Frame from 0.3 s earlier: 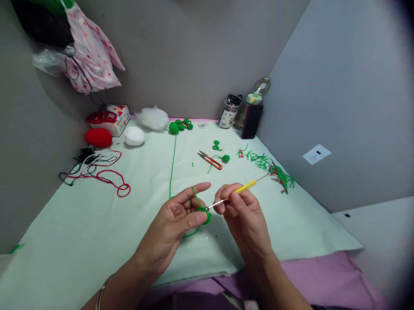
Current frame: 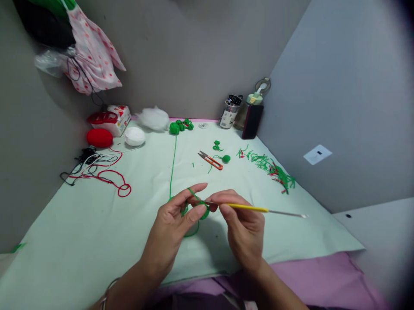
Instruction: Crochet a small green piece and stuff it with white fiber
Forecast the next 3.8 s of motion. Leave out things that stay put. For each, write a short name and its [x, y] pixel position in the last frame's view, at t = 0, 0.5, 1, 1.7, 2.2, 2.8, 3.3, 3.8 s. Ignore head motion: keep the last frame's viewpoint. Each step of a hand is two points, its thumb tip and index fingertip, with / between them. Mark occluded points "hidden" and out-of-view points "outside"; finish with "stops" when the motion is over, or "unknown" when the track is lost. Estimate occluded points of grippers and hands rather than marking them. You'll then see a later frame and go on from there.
yellow-handled crochet hook: [248, 208] [249, 204] [254, 214] [258, 209] [255, 210] [247, 243] [253, 201] [225, 260]
coiled green yarn strand: [188, 224] [186, 223] [187, 219] [184, 221] [184, 221] [185, 224] [185, 225] [178, 220]
left hand: [206, 202]/[204, 185] [206, 205]/[202, 186] [205, 205]/[200, 187] [200, 204]/[195, 201] [200, 206]/[194, 207] [206, 207]/[194, 176] [202, 203]/[197, 180] [203, 207]/[193, 182]
right hand: [220, 203]/[211, 205] [223, 200]/[214, 201] [222, 211]/[212, 211] [231, 205]/[218, 208] [226, 206]/[215, 209] [216, 215]/[207, 210] [231, 201]/[219, 203] [207, 220]/[193, 217]

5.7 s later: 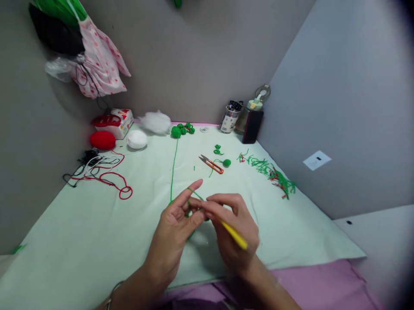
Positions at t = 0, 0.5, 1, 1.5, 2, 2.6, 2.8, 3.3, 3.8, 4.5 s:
yellow-handled crochet hook: [235, 236] [246, 201] [251, 200] [248, 252] [261, 216] [258, 208] [243, 208] [242, 190] [241, 186] [255, 200]
small green crochet piece: [203, 212] [208, 213] [200, 211] [197, 207] [198, 209] [195, 208] [202, 213] [221, 219] [222, 217] [212, 218]
coiled green yarn strand: [188, 226] [183, 216] [181, 215] [180, 216] [186, 228] [188, 232] [181, 212] [169, 207] [60, 215] [76, 216]
left hand: [207, 203]/[199, 180] [208, 210]/[206, 186] [200, 210]/[201, 190] [197, 211]/[201, 213] [202, 205]/[200, 185] [204, 204]/[206, 191] [207, 209]/[207, 192] [148, 182]/[158, 185] unknown
right hand: [213, 210]/[203, 207] [222, 199]/[215, 200] [228, 200]/[218, 205] [216, 223]/[204, 221] [232, 208]/[220, 208] [225, 205]/[216, 203] [219, 203]/[208, 206] [237, 191]/[230, 200] [236, 189]/[229, 198] [235, 198]/[227, 203]

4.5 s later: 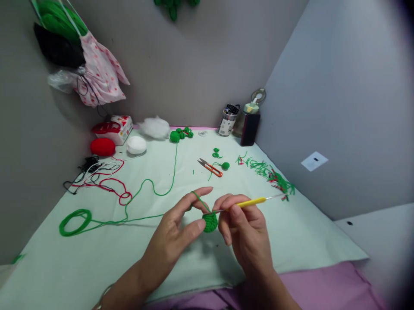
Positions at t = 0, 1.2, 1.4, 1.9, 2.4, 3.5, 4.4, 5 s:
yellow-handled crochet hook: [250, 203] [238, 261] [251, 206] [252, 205] [225, 262] [242, 204] [242, 200] [242, 207]
small green crochet piece: [210, 222] [200, 221] [199, 218] [197, 217] [198, 216] [200, 221] [202, 216] [205, 223]
coiled green yarn strand: [76, 223] [82, 224] [83, 224] [85, 223] [84, 224] [90, 223] stops
left hand: [206, 218]/[211, 192] [203, 207]/[200, 187] [201, 210]/[199, 186] [200, 212]/[199, 190] [203, 210]/[202, 191] [203, 216]/[204, 190] [200, 211]/[202, 194] [207, 218]/[201, 191]
right hand: [231, 201]/[223, 207] [213, 222]/[199, 219] [227, 207]/[216, 211] [229, 206]/[220, 211] [205, 224]/[197, 218] [225, 204]/[218, 208] [224, 201]/[216, 205] [218, 207]/[209, 209]

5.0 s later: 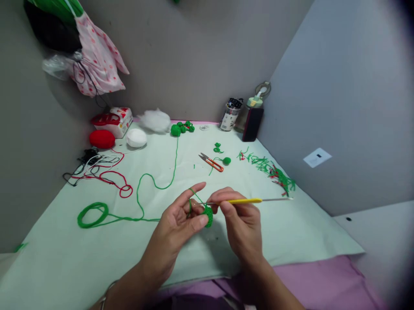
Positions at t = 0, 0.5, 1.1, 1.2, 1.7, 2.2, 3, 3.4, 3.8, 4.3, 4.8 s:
yellow-handled crochet hook: [246, 201] [247, 212] [239, 207] [240, 210] [243, 201] [254, 213] [234, 240] [239, 203] [244, 194] [221, 257] [245, 219]
small green crochet piece: [207, 216] [206, 217] [203, 219] [204, 221] [201, 212] [194, 212] [196, 209] [200, 209] [196, 210] [195, 210] [197, 206]
coiled green yarn strand: [93, 214] [94, 215] [92, 215] [93, 215] [93, 215] [94, 215] [97, 216] [106, 216] [106, 216] [107, 217] [109, 216]
left hand: [209, 211]/[203, 184] [210, 209]/[206, 189] [207, 209]/[201, 184] [207, 212]/[199, 181] [203, 211]/[197, 182] [200, 209]/[195, 183] [205, 206]/[199, 183] [201, 204]/[201, 186] [199, 207]/[199, 189] [203, 208]/[198, 186] [204, 206]/[200, 186]
right hand: [220, 201]/[212, 203] [217, 206]/[209, 206] [217, 210]/[211, 209] [213, 212]/[210, 212] [222, 200]/[215, 203] [223, 209]/[212, 214] [209, 213]/[199, 207] [215, 199]/[206, 201] [226, 193]/[214, 202] [210, 221]/[196, 215] [211, 209]/[200, 205]

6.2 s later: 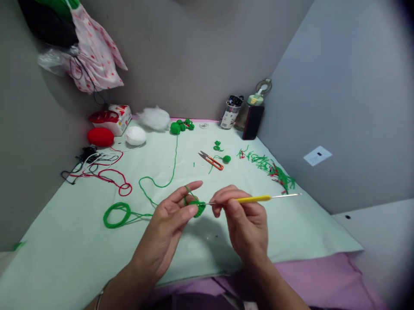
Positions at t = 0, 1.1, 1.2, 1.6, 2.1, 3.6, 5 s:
yellow-handled crochet hook: [253, 199] [247, 191] [250, 200] [260, 206] [251, 225] [251, 208] [247, 206]
coiled green yarn strand: [117, 215] [131, 216] [131, 216] [139, 216] [143, 217] [148, 217] [152, 218]
right hand: [228, 199]/[215, 202] [227, 194]/[215, 201] [223, 200]/[211, 204] [226, 203]/[214, 204] [218, 208]/[208, 204] [222, 205]/[210, 206] [219, 202]/[211, 203]

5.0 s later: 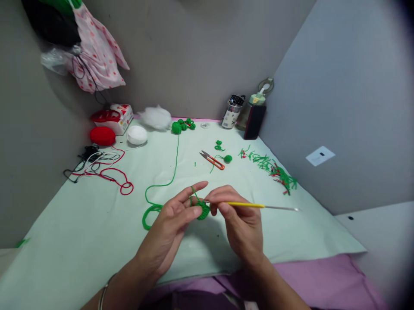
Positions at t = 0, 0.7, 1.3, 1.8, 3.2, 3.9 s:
yellow-handled crochet hook: [247, 205] [243, 189] [253, 211] [255, 201] [253, 214] [247, 217]
small green crochet piece: [203, 211] [204, 211] [196, 207] [197, 207] [194, 206] [200, 205]
coiled green yarn strand: [152, 217] [154, 217] [150, 200] [150, 200] [153, 197] [156, 195]
left hand: [204, 204]/[207, 183] [202, 206]/[203, 188] [201, 208]/[199, 189] [198, 201]/[200, 182] [201, 205]/[198, 187] [207, 204]/[201, 181]
right hand: [220, 201]/[211, 201] [225, 191]/[217, 198] [223, 207]/[210, 209] [229, 201]/[218, 203] [221, 209]/[209, 206] [214, 207]/[203, 203]

